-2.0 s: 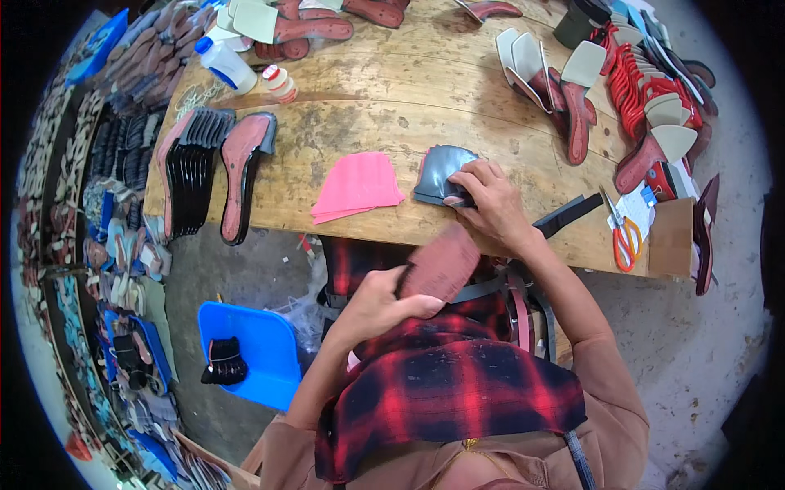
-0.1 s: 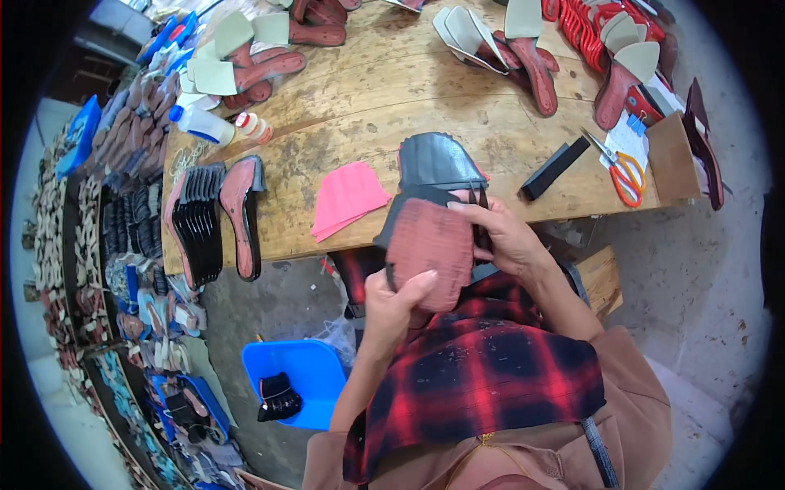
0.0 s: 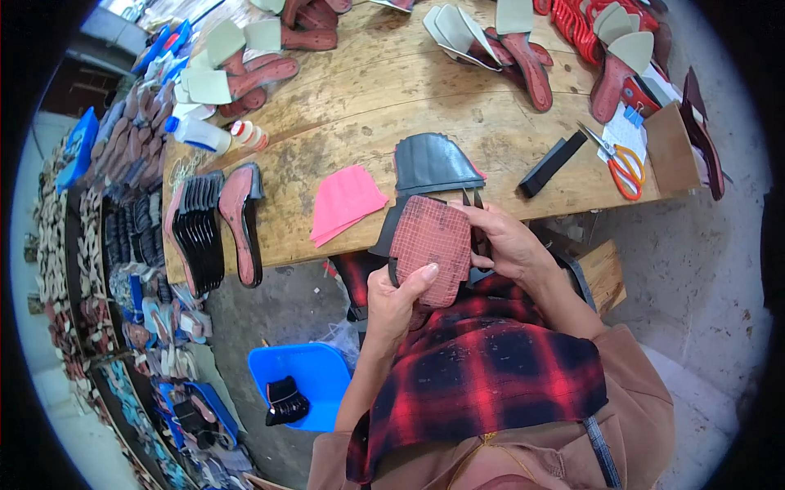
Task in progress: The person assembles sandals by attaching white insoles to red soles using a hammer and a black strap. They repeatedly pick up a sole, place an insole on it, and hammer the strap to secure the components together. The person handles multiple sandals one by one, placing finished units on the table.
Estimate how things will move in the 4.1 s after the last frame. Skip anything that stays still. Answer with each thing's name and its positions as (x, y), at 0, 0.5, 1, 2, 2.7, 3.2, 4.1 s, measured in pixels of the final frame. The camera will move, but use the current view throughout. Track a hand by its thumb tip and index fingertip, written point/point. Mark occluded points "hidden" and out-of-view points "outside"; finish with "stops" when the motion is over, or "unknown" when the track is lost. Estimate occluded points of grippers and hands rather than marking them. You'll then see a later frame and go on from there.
red sandal sole with black edge trim: (429, 254) (423, 258) (428, 263) (228, 203) (229, 218) stops
dark gray leather toe piece: (405, 208) (420, 203) (427, 203) (250, 183) stops
short glossy black strip: (554, 163) (554, 163) (554, 163) (554, 163) (562, 152) (564, 179) (551, 204)
small black thread snips: (475, 214) (476, 214) (474, 204) hidden (612, 152) (638, 154) (581, 171)
left hand: (432, 269)/(436, 259) (423, 271)/(427, 260) (438, 255)/(428, 233) (240, 221)/(208, 221) (558, 148)/(558, 148) (521, 235)/(521, 243) outside
right hand: (455, 205)/(446, 217) (454, 203)/(450, 225) (453, 208)/(456, 225) (594, 145)/(593, 147) (590, 141)/(592, 141) (622, 131)/(624, 133) (574, 159)/(567, 158)

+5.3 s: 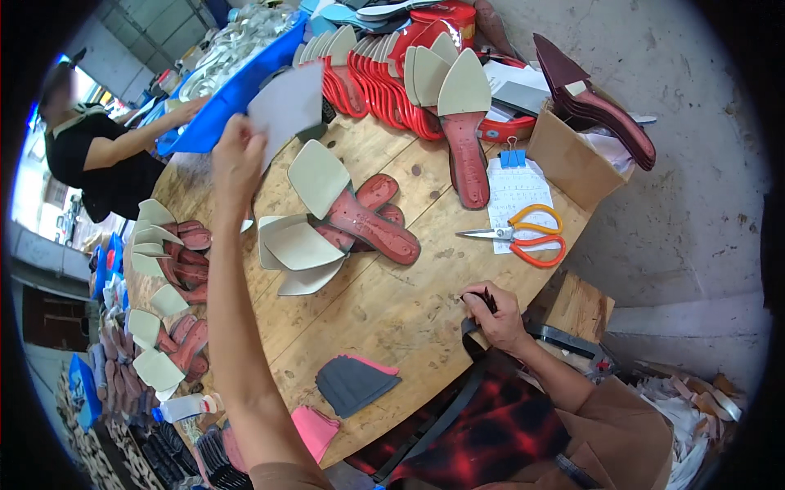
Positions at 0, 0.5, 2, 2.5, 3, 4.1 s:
short glossy black strip: (470, 337) (469, 336) (394, 403) (399, 382) hidden (436, 370)
red sandal sole with white toe pad: (350, 212) (350, 212) (377, 419) (384, 400) (458, 405) (470, 424)
white paper sheet: (288, 108) (371, 132) (377, 153) stops
small black thread snips: (487, 300) (487, 301) (385, 397) (419, 381) (425, 360) hidden
left hand: (260, 136)/(251, 138) (400, 163)/(391, 154) (327, 430)/(325, 412) (339, 407)/(332, 392) (428, 443)/(407, 388) outside/(413, 469)
right hand: (469, 299)/(466, 297) (471, 298)/(466, 295) (359, 406)/(359, 400) (380, 390)/(387, 386) (404, 380)/(407, 377) (462, 423)/(443, 415)

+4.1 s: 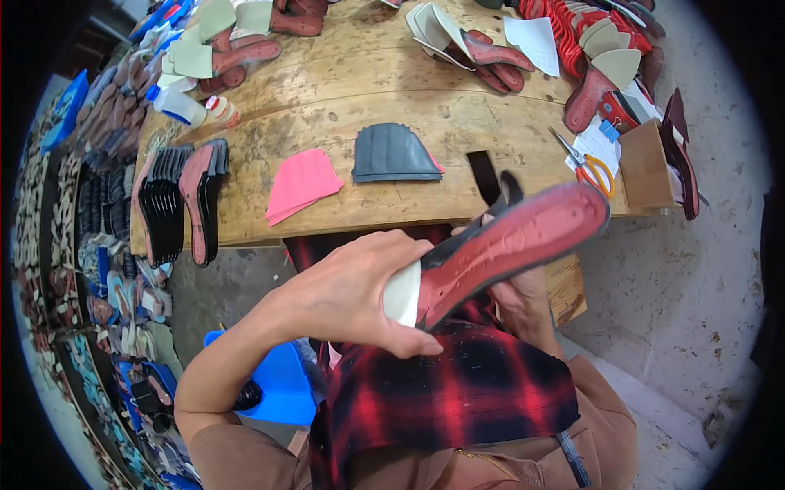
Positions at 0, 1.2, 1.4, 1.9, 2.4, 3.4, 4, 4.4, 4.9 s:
short glossy black strip: (488, 186) (450, 216) (459, 219) (487, 191) (486, 172) (480, 204) (487, 180) (476, 159) (431, 175)
red sandal sole with white toe pad: (491, 251) (456, 242) (465, 258) (456, 273) (458, 288) (436, 287) (412, 164) (405, 216) (422, 219)
small black thread snips: hidden hidden (492, 198) (532, 186) (538, 186) (523, 177) hidden hidden hidden
left hand: (424, 351)/(424, 250) (451, 288)/(447, 246) (455, 311)/(462, 258) (434, 263)/(437, 262) (416, 286)/(414, 292) (457, 326)/(463, 247) (444, 160)/(409, 114) (394, 122)/(390, 104) (399, 141)/(402, 130)
right hand: (511, 223)/(489, 212) (482, 176)/(447, 189) (465, 192)/(459, 201) (519, 180)/(499, 191) (527, 182)/(500, 209) (501, 157)/(482, 169) (451, 179)/(445, 162) (443, 167)/(427, 159) (417, 292)/(456, 208)

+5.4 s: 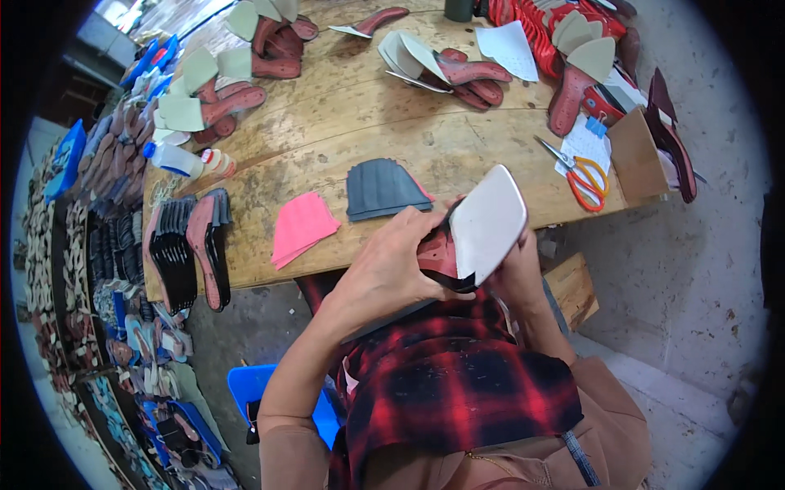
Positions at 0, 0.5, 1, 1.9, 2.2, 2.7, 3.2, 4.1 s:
short glossy black strip: (454, 282) (463, 304) (447, 279) (434, 269) (436, 301) (425, 315) (344, 237) (355, 249)
red sandal sole with white toe pad: (464, 243) (476, 271) (456, 251) (471, 269) (433, 283) (418, 282) (321, 229) (328, 243)
small black thread snips: hidden (529, 220) (493, 260) hidden hidden hidden hidden hidden
left hand: (461, 294)/(444, 225) (453, 311)/(455, 253) (454, 304)/(457, 234) (445, 290)/(436, 257) (412, 276)/(416, 277) (395, 256)/(408, 265) (287, 223)/(304, 228) (312, 242)/(339, 220)
right hand: (477, 231)/(470, 196) (496, 218)/(491, 223) (490, 231)/(466, 243) (483, 263)/(483, 245) (453, 247)/(444, 234) (475, 225)/(436, 207) (370, 272)/(374, 271) (372, 287)/(374, 291)

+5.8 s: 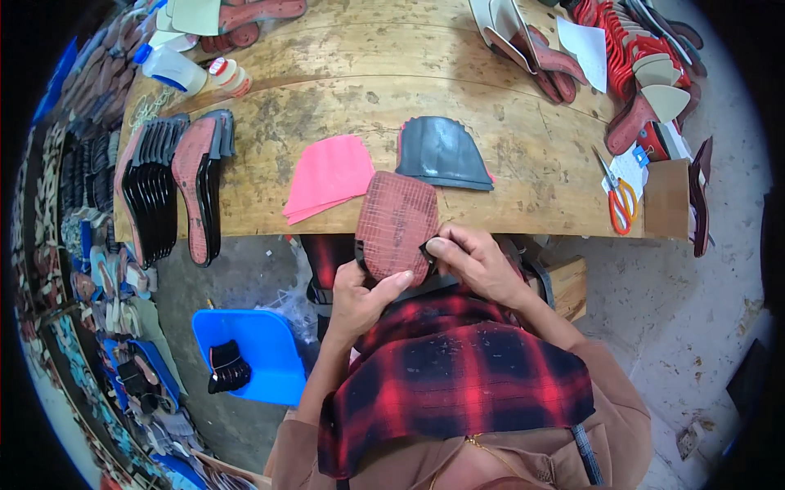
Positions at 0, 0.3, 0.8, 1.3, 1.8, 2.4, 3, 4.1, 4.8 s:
short glossy black strip: (424, 251) (261, 262) (326, 239) (329, 228) (399, 245) (351, 251) (348, 231) hidden (387, 275)
red sandal sole with white toe pad: (396, 233) (290, 235) (363, 210) (363, 211) (366, 213) (449, 243) (453, 220) (380, 241) (434, 260)
dark gray leather toe piece: (442, 153) (442, 153) (442, 153) (442, 153) (442, 153) (421, 148) (423, 147) (451, 225) (442, 199)
small black thread snips: hidden hidden hidden hidden (447, 177) (439, 160) (442, 150) (508, 215) (499, 220)
left hand: (399, 278)/(399, 266) (302, 264)/(301, 251) (375, 249)/(375, 234) (370, 232)/(369, 211) (357, 218)/(367, 194) (444, 272)/(438, 248) (442, 246)/(439, 216) (367, 250)/(375, 230) (425, 283)/(429, 265)
right hand: (440, 250)/(442, 258) (492, 283)/(494, 274) (448, 178)/(455, 149) (442, 181)/(442, 159) (442, 174)/(442, 157) (434, 177)/(438, 149) (435, 151)/(438, 144) (485, 206)/(474, 215) (481, 211)/(466, 226)

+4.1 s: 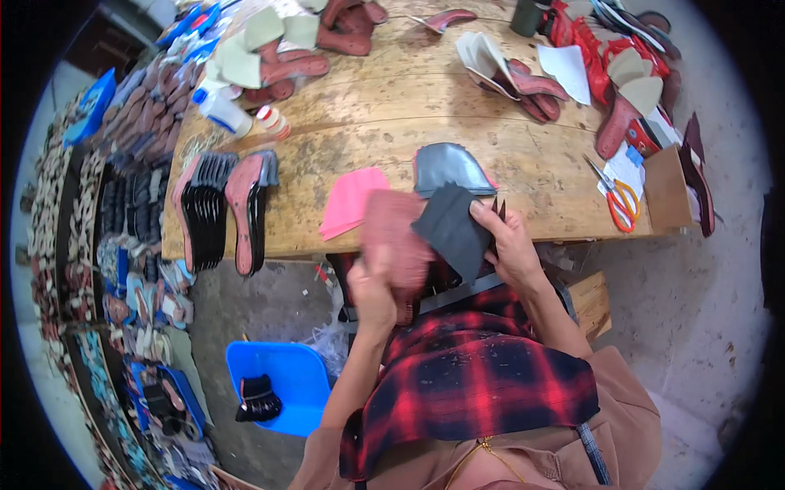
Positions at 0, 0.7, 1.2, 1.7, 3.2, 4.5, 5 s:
short glossy black strip: hidden (400, 265) (402, 251) hidden (258, 219) stops
red sandal sole with white toe pad: (396, 245) (441, 252) (436, 249) (340, 219) (245, 202) stops
dark gray leather toe piece: (454, 229) (448, 201) (448, 200) (343, 165) (270, 164) stops
small black thread snips: (498, 213) (488, 216) (488, 208) hidden hidden (736, 245) hidden
bunch of long black straps: (456, 294) (456, 294) (456, 294) (456, 294) (377, 320) (562, 297) hidden
left hand: (384, 250)/(392, 238) (432, 273)/(437, 263) (434, 258)/(428, 234) (352, 279)/(321, 263) (355, 330)/(358, 319) (299, 310)/(292, 304) (517, 304)/(519, 285)
right hand: (478, 208)/(470, 217) (472, 209)/(462, 223) (467, 210)/(464, 229) (496, 177)/(478, 185) (380, 324)/(386, 329) (745, 231)/(741, 226) unknown

